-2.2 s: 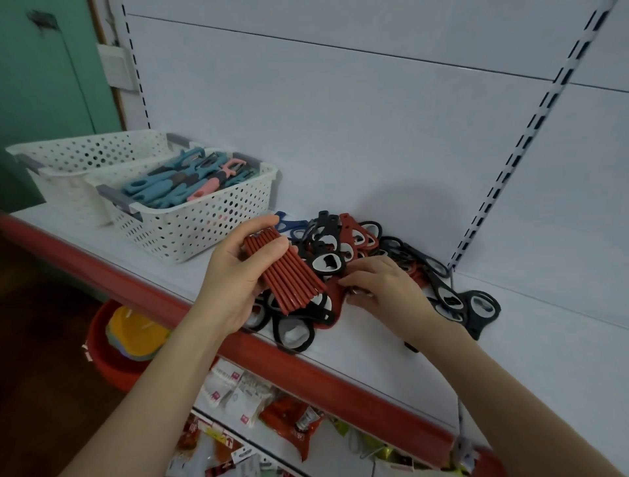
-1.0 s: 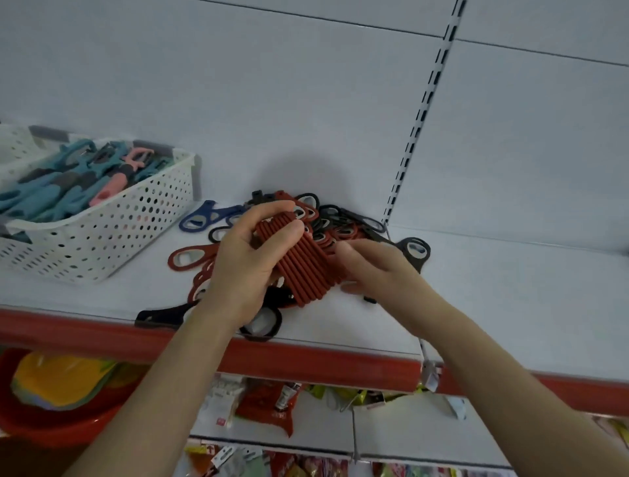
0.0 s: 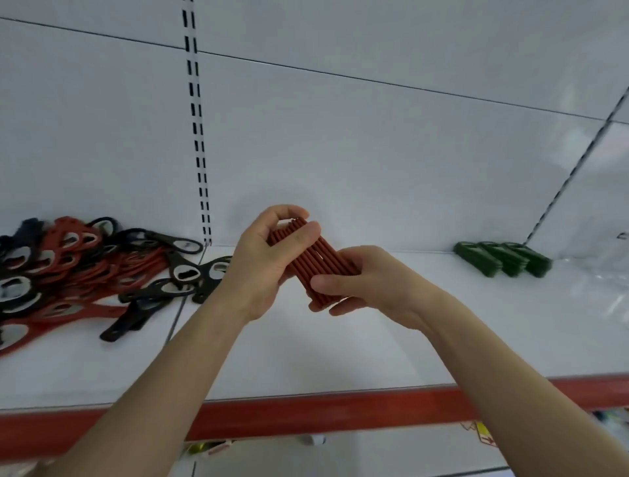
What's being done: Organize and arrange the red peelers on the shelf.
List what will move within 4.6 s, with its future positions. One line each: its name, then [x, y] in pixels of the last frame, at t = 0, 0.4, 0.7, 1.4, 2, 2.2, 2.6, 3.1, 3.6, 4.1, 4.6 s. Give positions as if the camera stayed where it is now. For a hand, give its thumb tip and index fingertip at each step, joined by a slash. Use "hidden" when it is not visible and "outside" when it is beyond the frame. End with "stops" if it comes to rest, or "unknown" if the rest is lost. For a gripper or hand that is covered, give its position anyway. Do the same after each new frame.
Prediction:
stack of red bottle openers: [314, 264] [432, 232] [451, 245] [459, 239] [466, 237] [466, 238] [467, 239] [473, 236] stops
left hand: [319, 229]/[313, 217] [397, 224]/[392, 212] [424, 245]/[424, 235] [406, 271]/[387, 270] [409, 272]/[390, 262] stops
right hand: [309, 283]/[305, 280] [379, 276]/[378, 271] [423, 290]/[426, 286] [454, 261]/[460, 255] [455, 249]/[460, 249] [457, 247]/[457, 248] [457, 261]/[454, 240] [452, 251]/[454, 240] [457, 263]/[454, 248] [460, 262]/[457, 247] [464, 249]/[457, 247]

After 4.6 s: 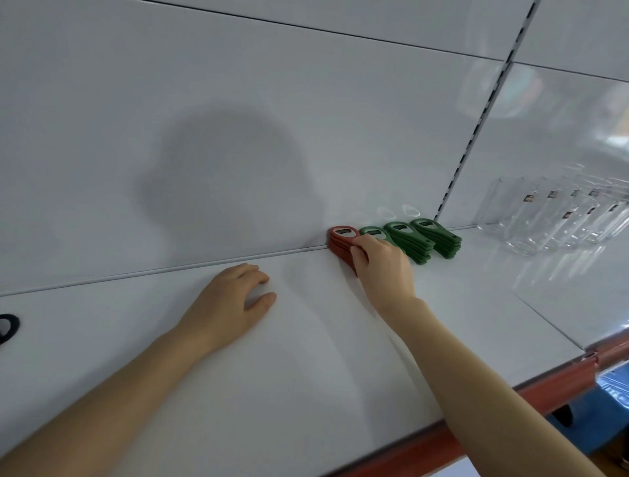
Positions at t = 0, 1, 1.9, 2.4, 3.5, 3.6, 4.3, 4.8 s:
left hand: [281, 293]/[271, 271] outside unknown
right hand: [356, 243]/[352, 240] outside unknown

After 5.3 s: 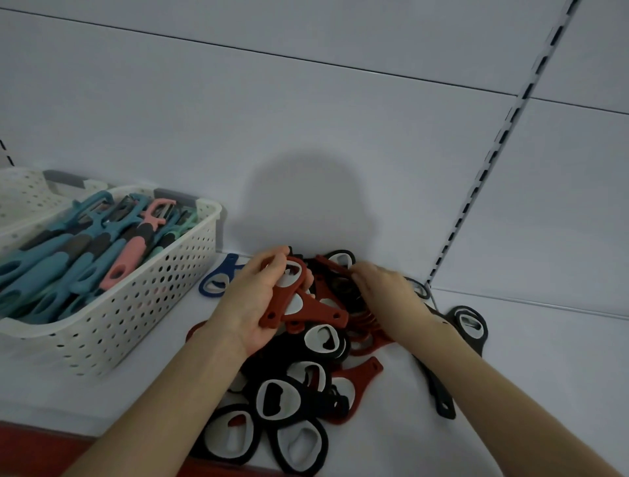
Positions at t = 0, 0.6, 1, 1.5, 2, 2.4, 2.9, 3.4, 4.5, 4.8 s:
stack of red bottle openers: [288, 293] [308, 304] [284, 290] [255, 276] [292, 273] [278, 276] [275, 293] [342, 332] [327, 306] [341, 301]
left hand: [285, 251]/[297, 244] [306, 244]/[342, 271] [298, 267]/[291, 239] [262, 241]/[246, 222] [275, 232]/[284, 213] [266, 228]/[268, 221] [271, 243]/[278, 231] [343, 282]/[369, 264] [340, 284]/[335, 249] [353, 277]/[344, 244]
right hand: [357, 272]/[350, 267] [327, 255]/[309, 259] [323, 256]/[325, 279] [338, 287]/[326, 279] [303, 295]/[297, 264] [334, 277]/[340, 288] [368, 250]/[360, 250] [333, 270]/[344, 270] [431, 293]/[428, 297] [376, 303]/[367, 306]

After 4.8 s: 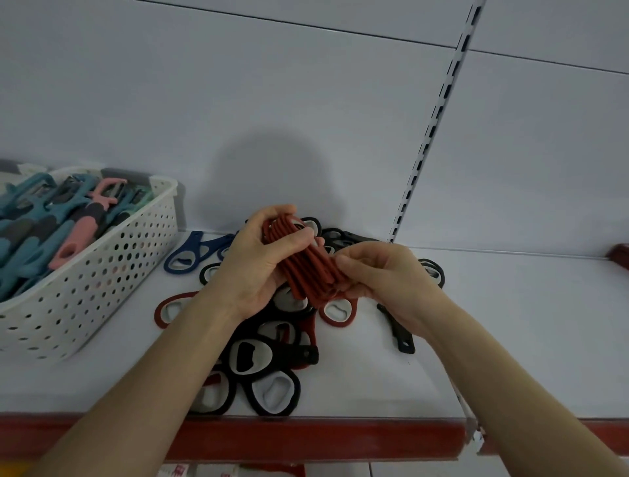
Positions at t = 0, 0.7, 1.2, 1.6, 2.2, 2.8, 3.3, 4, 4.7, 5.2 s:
stack of red bottle openers: [303, 259] [285, 276] [294, 267] [288, 271] [391, 273] [434, 305] [369, 340] [369, 276] [515, 246] outside
left hand: [311, 233]/[302, 204] [305, 261]/[301, 223] [310, 252]/[300, 202] [303, 242]/[298, 216] [408, 244]/[395, 217] [487, 291]/[478, 257] [424, 346]/[415, 301] [388, 247]/[378, 224] [543, 218]/[527, 207] outside
right hand: [337, 257]/[328, 261] [345, 228]/[348, 252] [304, 215]/[286, 228] [305, 273]/[291, 288] [376, 320]/[378, 307] [416, 346]/[411, 318] [386, 359]/[378, 337] [391, 299]/[393, 280] [508, 276]/[541, 255] outside

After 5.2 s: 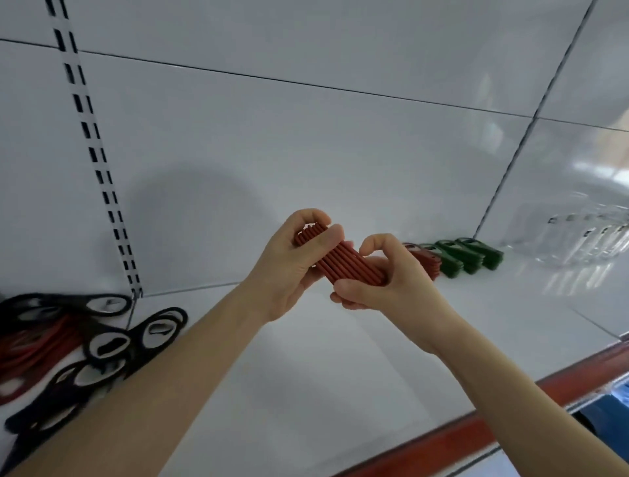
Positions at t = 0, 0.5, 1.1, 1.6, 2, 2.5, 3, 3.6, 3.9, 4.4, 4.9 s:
stack of red bottle openers: [339, 259] [404, 286] [389, 261] [387, 260] [386, 261] [390, 259] [391, 259] [398, 261] [398, 261] hidden hidden
left hand: [339, 232]/[333, 226] [379, 272]/[371, 260] [355, 293]/[334, 289] [354, 295]/[333, 289] [353, 295]/[332, 288] [354, 295]/[332, 288] [355, 294]/[333, 287] [309, 309]/[293, 315] [84, 407]/[88, 408] outside outside
right hand: [336, 284]/[359, 257] [405, 307]/[417, 285] [397, 269]/[399, 253] [395, 265]/[395, 256] [392, 272]/[393, 256] [402, 272]/[399, 255] [406, 261]/[399, 257] [346, 244]/[339, 234] [189, 282]/[183, 270] outside outside

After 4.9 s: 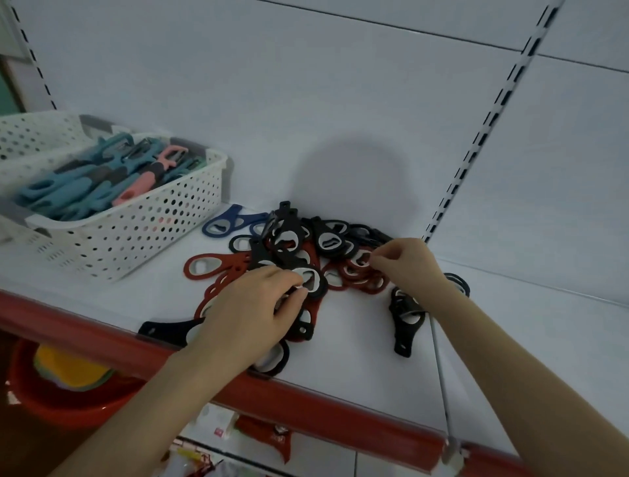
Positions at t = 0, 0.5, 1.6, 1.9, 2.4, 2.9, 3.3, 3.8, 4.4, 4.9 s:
stack of red bottle openers: [359, 262] [369, 250] [322, 260] [304, 250] [321, 268] [309, 262] [340, 280] [317, 266] [334, 271] [315, 274]
red bottle opener: hidden hidden hidden hidden hidden hidden hidden hidden [390, 279] [373, 278]
left hand: [308, 289]/[305, 289] [376, 259]/[373, 227] [328, 257]/[338, 240] [308, 238]/[321, 232] [331, 268]/[338, 248] [320, 243]/[331, 225] [353, 267]/[358, 238] [329, 254]/[334, 222] [361, 260]/[357, 230] [330, 265]/[333, 234]
right hand: [369, 257]/[367, 262] [382, 223]/[374, 221] [362, 246]/[380, 251] [413, 236]/[401, 235] [362, 250]/[359, 244] [392, 245]/[379, 242] [367, 232]/[359, 233] [368, 290]/[367, 273] [370, 217]/[362, 238] [372, 278]/[372, 272]

